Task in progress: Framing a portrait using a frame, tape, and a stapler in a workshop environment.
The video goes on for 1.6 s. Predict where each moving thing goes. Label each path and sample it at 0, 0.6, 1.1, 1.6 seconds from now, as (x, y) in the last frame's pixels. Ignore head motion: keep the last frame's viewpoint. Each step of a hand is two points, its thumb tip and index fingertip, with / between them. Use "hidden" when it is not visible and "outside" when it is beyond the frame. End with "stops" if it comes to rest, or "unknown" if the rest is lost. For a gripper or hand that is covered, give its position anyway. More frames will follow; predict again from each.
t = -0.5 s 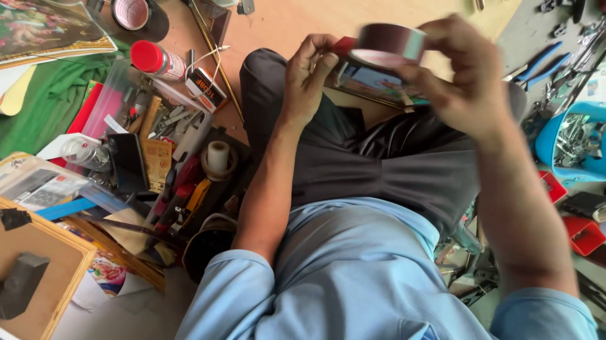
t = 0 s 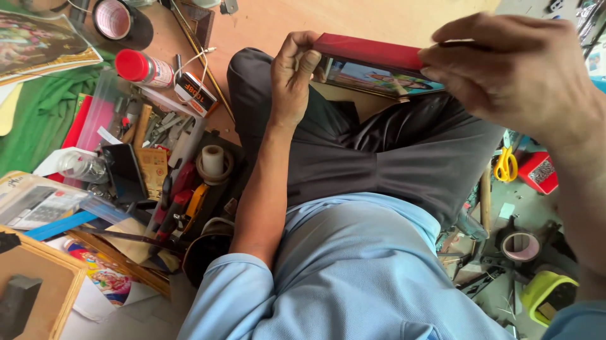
framed portrait: (379, 77) (368, 75) (366, 71) (370, 68)
roll of red tape: (453, 52) (427, 54) (419, 48) (424, 41)
left hand: (314, 51)/(323, 43) (313, 53)/(321, 45) (364, 57)/(330, 30) (316, 43)/(331, 21)
right hand: (435, 73)/(436, 62) (428, 73)/(389, 62) (418, 79)/(385, 58) (420, 71)/(391, 47)

